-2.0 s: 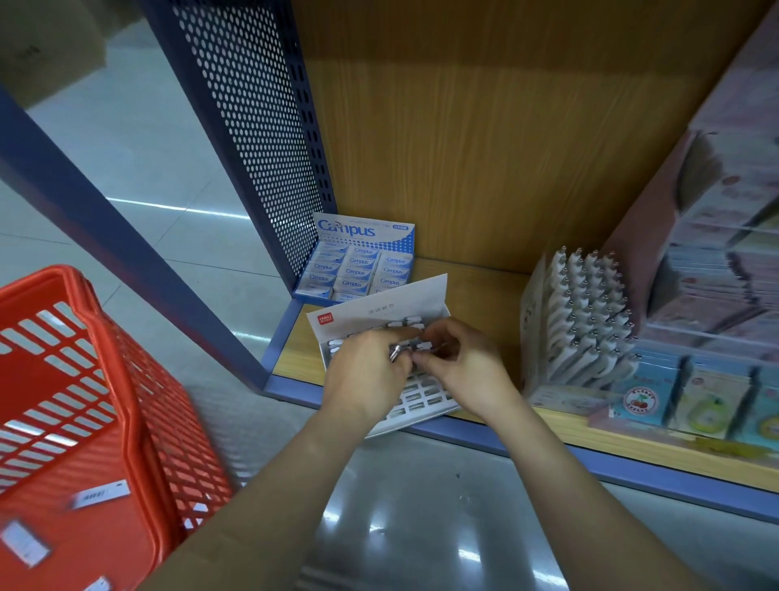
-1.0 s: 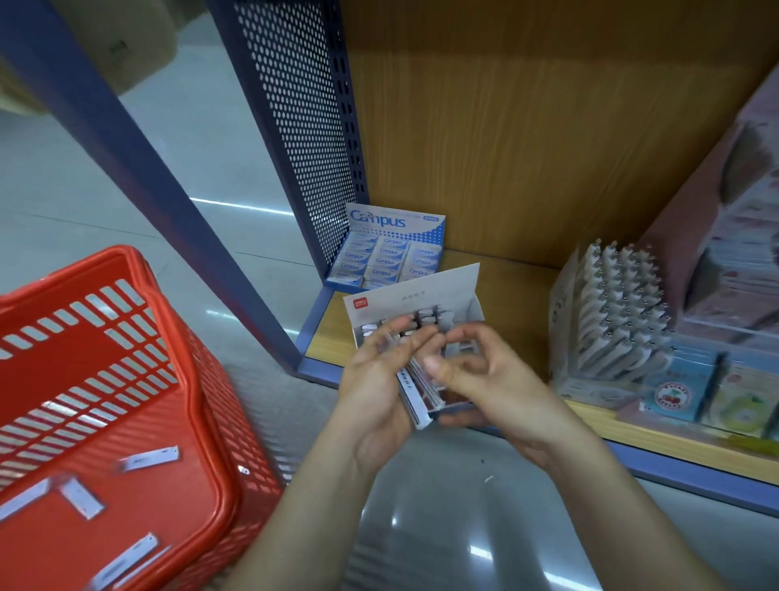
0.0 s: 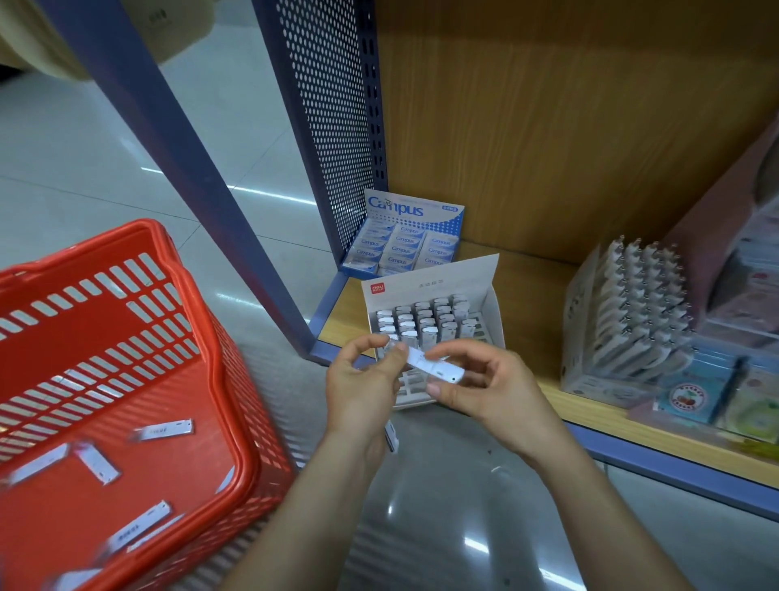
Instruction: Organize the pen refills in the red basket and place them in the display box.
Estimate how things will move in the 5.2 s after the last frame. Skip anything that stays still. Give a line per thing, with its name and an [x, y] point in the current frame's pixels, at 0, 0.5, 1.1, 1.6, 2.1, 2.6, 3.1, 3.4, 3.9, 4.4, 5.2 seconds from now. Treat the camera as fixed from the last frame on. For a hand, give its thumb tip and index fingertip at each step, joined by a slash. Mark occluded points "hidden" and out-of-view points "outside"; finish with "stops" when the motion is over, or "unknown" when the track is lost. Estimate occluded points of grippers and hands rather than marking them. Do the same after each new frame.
white pen refill case: [432, 364] [418, 353] [395, 354] [395, 359] [392, 364] [392, 364] [392, 364] hidden hidden hidden hidden
white pen refill case: [391, 434] hidden hidden hidden [364, 392] [414, 379] [407, 373] [401, 369] [396, 379] hidden hidden
white pen refill case: [226, 480] [226, 480] [226, 480] [226, 480] [226, 480] [226, 480] [226, 480] [226, 480] [226, 480] [226, 480] [208, 489]
left hand: [404, 343]/[392, 340] [379, 375]/[378, 353] [389, 348]/[394, 345] [392, 351]/[385, 352] [362, 353]/[363, 348] [396, 393]/[404, 388] [386, 383]/[391, 373] [399, 360]/[408, 372] [388, 381]/[392, 383] [396, 248]/[387, 227] [124, 586]/[172, 545]
right hand: [424, 387]/[425, 357] [433, 348]/[421, 338] [406, 355]/[394, 341] [395, 365]/[388, 356] [377, 408]/[381, 402] [427, 380]/[421, 357] [414, 370]/[416, 364] [405, 357]/[401, 357] [387, 366]/[403, 364] [388, 277]/[384, 274] [222, 479]/[231, 459]

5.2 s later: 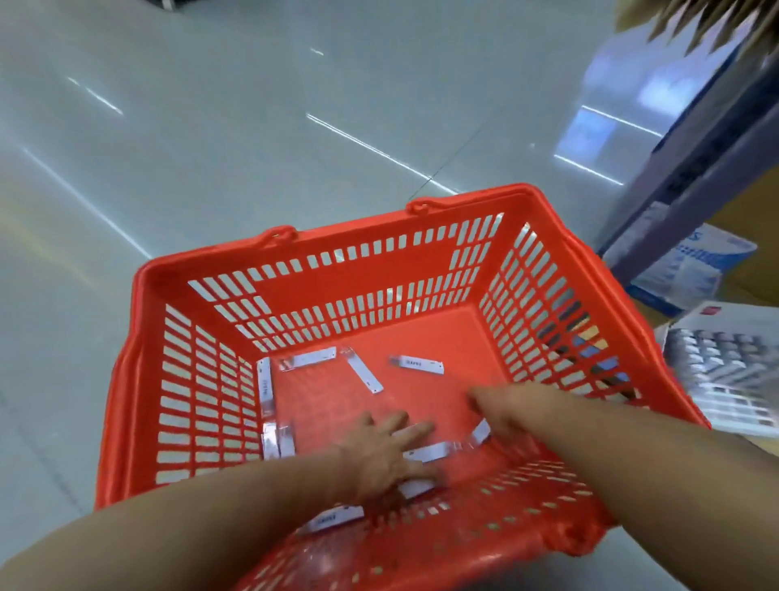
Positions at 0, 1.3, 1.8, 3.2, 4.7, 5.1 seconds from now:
bunch of white pen refill cases: hidden [336, 349] [362, 348] outside [721, 389] [668, 385]
small bunch of white pen refill cases: hidden [399, 355] [420, 341] outside outside [774, 370]
left hand: [410, 484]/[448, 466] [343, 350]/[335, 348] [365, 362]/[344, 341] outside [747, 407]/[741, 402] [690, 390]/[686, 391]
right hand: [498, 427]/[488, 410] [407, 373]/[415, 355] [414, 364]/[416, 364] outside outside [742, 374]/[742, 368]

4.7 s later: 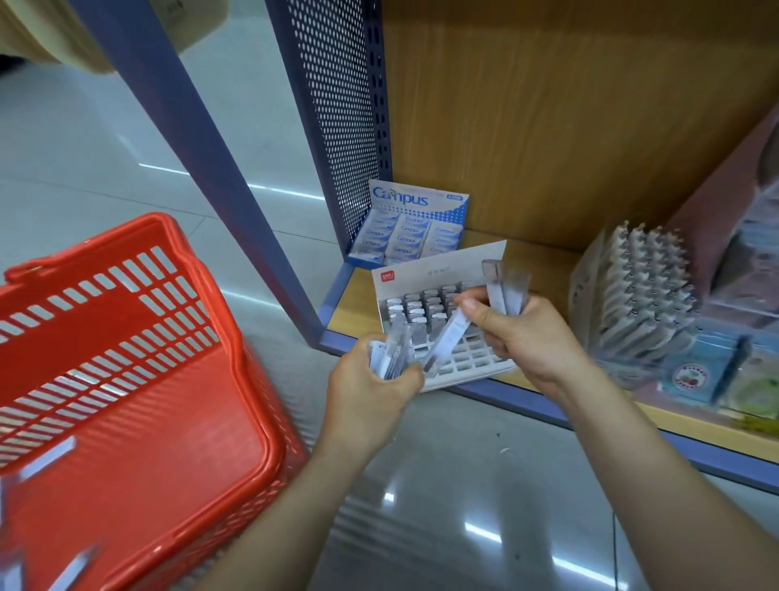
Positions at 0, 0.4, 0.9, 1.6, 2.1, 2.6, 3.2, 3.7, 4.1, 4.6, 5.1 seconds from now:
bunch of white pen refill cases: [391, 353] [365, 363] [369, 346] [374, 342] [388, 333] [377, 344] [375, 344] [374, 343] [380, 330] [385, 323] [395, 335]
small bunch of white pen refill cases: [499, 296] [463, 312] [433, 316] [443, 332] [469, 364] [534, 319] [461, 334] [450, 340] [428, 337] [442, 330] hidden
left hand: [420, 362]/[406, 361] [385, 360]/[385, 362] [391, 343]/[387, 347] [406, 347]/[399, 343] [426, 333]/[415, 326] [413, 340]/[405, 337] [404, 345]/[393, 337] [403, 344]/[388, 336] [416, 334]/[395, 333] [424, 334]/[398, 326] [434, 330]/[426, 332]
right hand: [465, 301]/[460, 305] [442, 325]/[439, 319] [422, 326]/[416, 311] [418, 335]/[423, 313] [450, 350]/[425, 371] [491, 330]/[465, 325] [457, 338]/[451, 325] [469, 357]/[438, 331] [456, 337]/[430, 324] [426, 340]/[433, 344] [445, 355]/[419, 337]

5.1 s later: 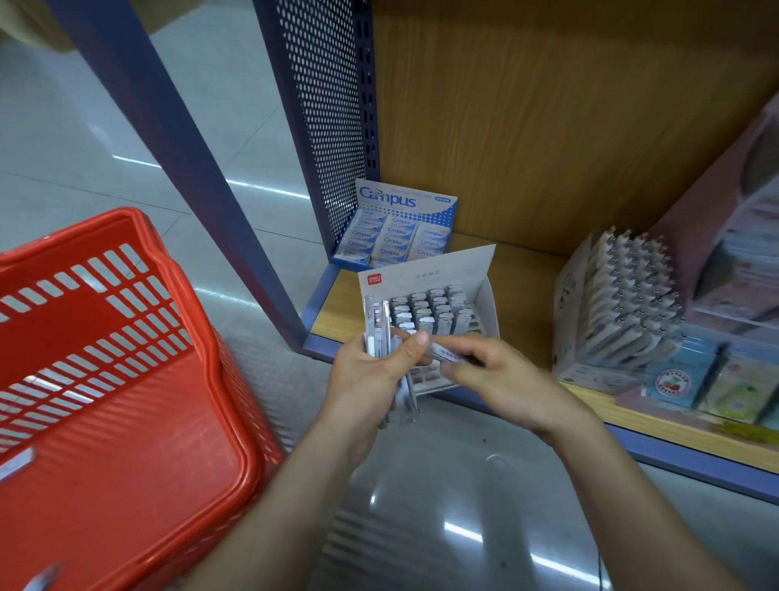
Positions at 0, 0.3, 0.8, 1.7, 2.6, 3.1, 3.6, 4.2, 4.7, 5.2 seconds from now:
bunch of white pen refill cases: [383, 341] [383, 363] [376, 375] [367, 340] [374, 352] [387, 331] [406, 333] [364, 343] [377, 340] [384, 346]
white pen refill case: [438, 351] [439, 354] [469, 327] [427, 335] [430, 336] hidden hidden hidden hidden hidden
white pen refill case: hidden hidden hidden hidden hidden [441, 362] [460, 361] [446, 339] [430, 341] [435, 343]
left hand: [424, 336]/[416, 338] [416, 349]/[415, 352] [404, 345]/[397, 364] [398, 340]/[389, 338] [405, 318]/[408, 329] [427, 322]/[424, 338] [455, 334]/[447, 338] [394, 343]/[385, 355] [400, 325]/[404, 340] [414, 327]/[414, 345]
right hand: [434, 362]/[408, 343] [447, 382]/[437, 329] [479, 318]/[480, 314] [435, 338]/[427, 333] [445, 334]/[432, 301] [452, 371]/[435, 357] [435, 362]/[427, 349] [456, 333]/[448, 311] [466, 359]/[432, 332] [458, 358]/[440, 336]

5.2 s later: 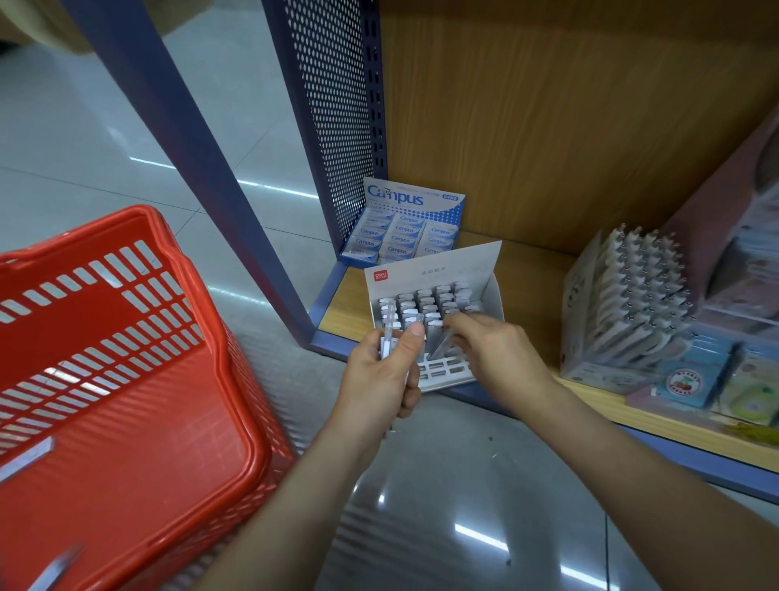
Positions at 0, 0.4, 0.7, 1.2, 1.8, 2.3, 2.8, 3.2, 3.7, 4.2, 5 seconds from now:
bunch of white pen refill cases: [388, 341] [380, 338] [387, 340] [394, 345] [403, 370] [412, 344] [396, 330] [437, 301] [439, 303] [395, 310] [449, 350]
white pen refill case: hidden hidden hidden [420, 347] [456, 362] [473, 350] [460, 327] [466, 320] [462, 330] [451, 332] hidden
left hand: [418, 323]/[418, 341] [416, 327]/[397, 339] [419, 339]/[403, 334] [438, 354]/[411, 351] [437, 370]/[431, 383] [447, 351]/[425, 357] [412, 341]/[408, 343] [456, 310]/[451, 320] [454, 316]/[445, 316] [413, 319]/[419, 324] [474, 370]/[457, 340]
right hand: [463, 355]/[446, 333] [458, 362]/[442, 340] [447, 350]/[426, 330] [447, 333]/[436, 324] [477, 341]/[477, 328] [470, 349]/[469, 343] [465, 326]/[459, 309] [462, 326]/[453, 312] [456, 335]/[449, 318] [457, 329]/[451, 314] [462, 319]/[458, 318]

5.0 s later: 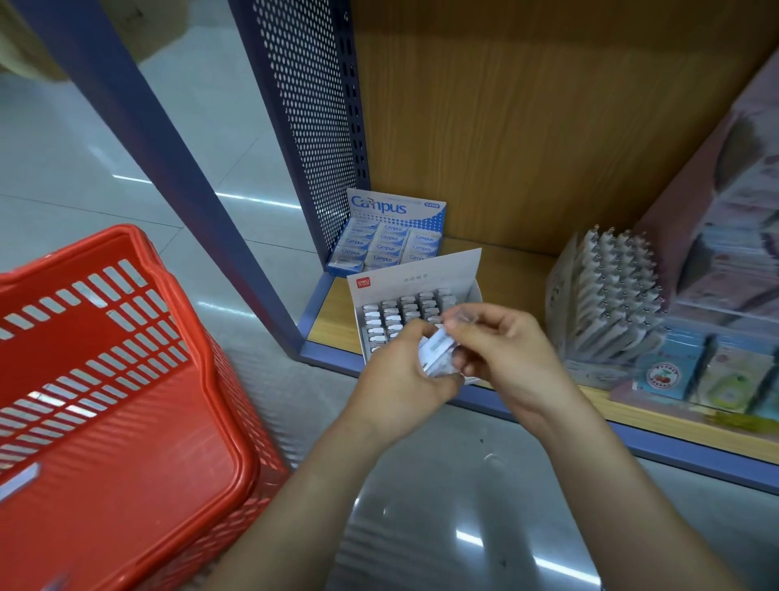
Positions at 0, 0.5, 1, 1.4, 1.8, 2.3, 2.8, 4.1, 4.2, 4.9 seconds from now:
bunch of white pen refill cases: [435, 353] [388, 342] [399, 363] [362, 352] [378, 350] [423, 325] [393, 323] [436, 358] [406, 344] [384, 342]
white pen refill case: [444, 339] [454, 332] [439, 375] [462, 339] [444, 340] [444, 344] stops
white pen refill case: hidden hidden hidden hidden hidden hidden hidden [467, 356] [486, 325] [455, 332]
left hand: [459, 372]/[442, 343] [423, 331]/[421, 331] [437, 359]/[427, 357] [386, 346]/[381, 341] [398, 346]/[396, 343] [439, 323]/[424, 321] [418, 307]/[418, 318] [473, 360]/[458, 355] [438, 336]/[432, 330] [401, 328]/[401, 337]
right hand: [445, 323]/[441, 322] [472, 332]/[471, 322] [446, 365]/[435, 351] [469, 337]/[470, 320] [447, 338]/[439, 327] [439, 352]/[449, 349] [466, 323]/[470, 328] [476, 353]/[476, 343] [502, 322]/[504, 313] [463, 326]/[451, 314]

